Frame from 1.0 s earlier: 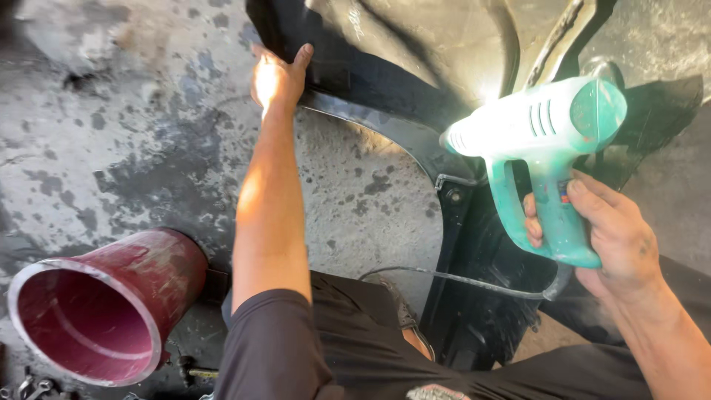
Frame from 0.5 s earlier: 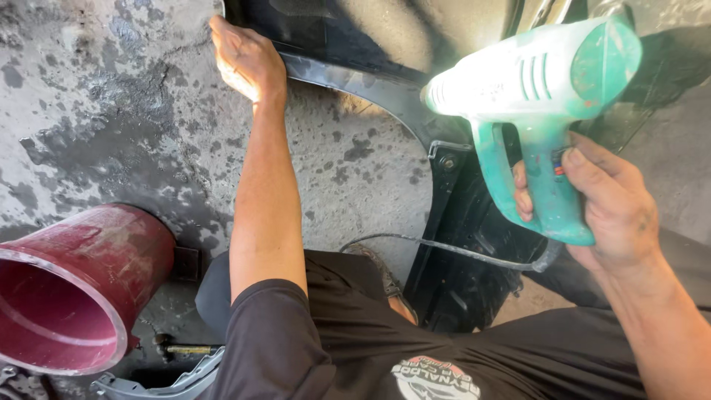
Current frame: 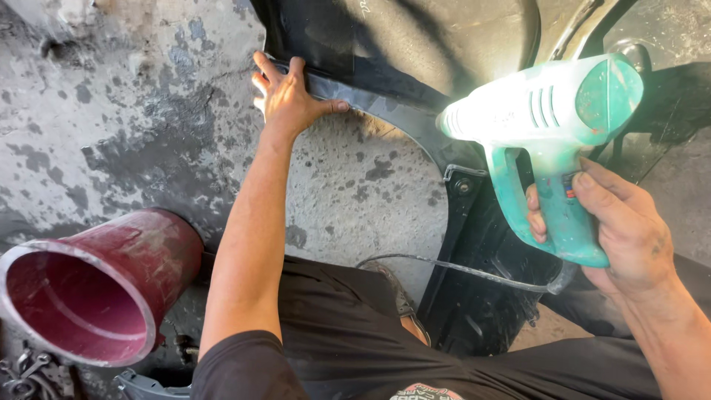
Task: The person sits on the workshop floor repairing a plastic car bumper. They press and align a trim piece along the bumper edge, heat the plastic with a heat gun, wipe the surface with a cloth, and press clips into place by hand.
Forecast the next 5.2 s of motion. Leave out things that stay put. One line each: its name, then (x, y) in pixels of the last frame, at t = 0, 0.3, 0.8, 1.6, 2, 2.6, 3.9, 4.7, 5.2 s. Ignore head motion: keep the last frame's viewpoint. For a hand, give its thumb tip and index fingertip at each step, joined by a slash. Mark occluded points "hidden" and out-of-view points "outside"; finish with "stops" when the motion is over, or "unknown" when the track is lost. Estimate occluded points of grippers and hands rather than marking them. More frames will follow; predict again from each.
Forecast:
teal heat gun: (547, 128) (555, 120) (553, 115) (541, 102) (506, 93) (548, 130) (581, 162) (539, 80) (459, 36)
left hand: (344, 112)/(298, 64) (344, 116)/(294, 64) (348, 113)/(299, 64) (384, 123)/(338, 78) (388, 123)/(337, 79) (409, 143)/(357, 81) (418, 148)/(366, 84) (419, 146)/(349, 87) (420, 145)/(346, 100)
right hand: (582, 177)/(542, 172) (589, 167)/(546, 166) (585, 163)/(545, 164) (572, 148)/(534, 159) (544, 138)/(513, 159) (583, 177)/(543, 171) (614, 204)/(569, 196) (577, 124)/(543, 137) (510, 68)/(481, 82)

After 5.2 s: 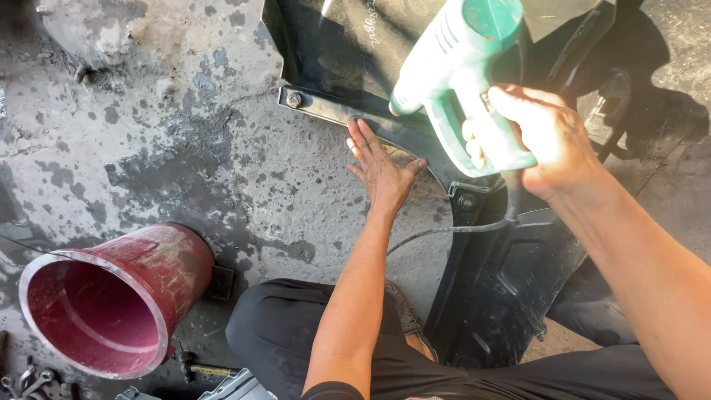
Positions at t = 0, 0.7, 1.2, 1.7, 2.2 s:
teal heat gun: (461, 67) (490, 78) (426, 51) stops
right hand: (508, 95)/(483, 106) (528, 103)/(505, 115) (469, 75)/(449, 85) (473, 77)/(453, 90) (472, 72)/(450, 83)

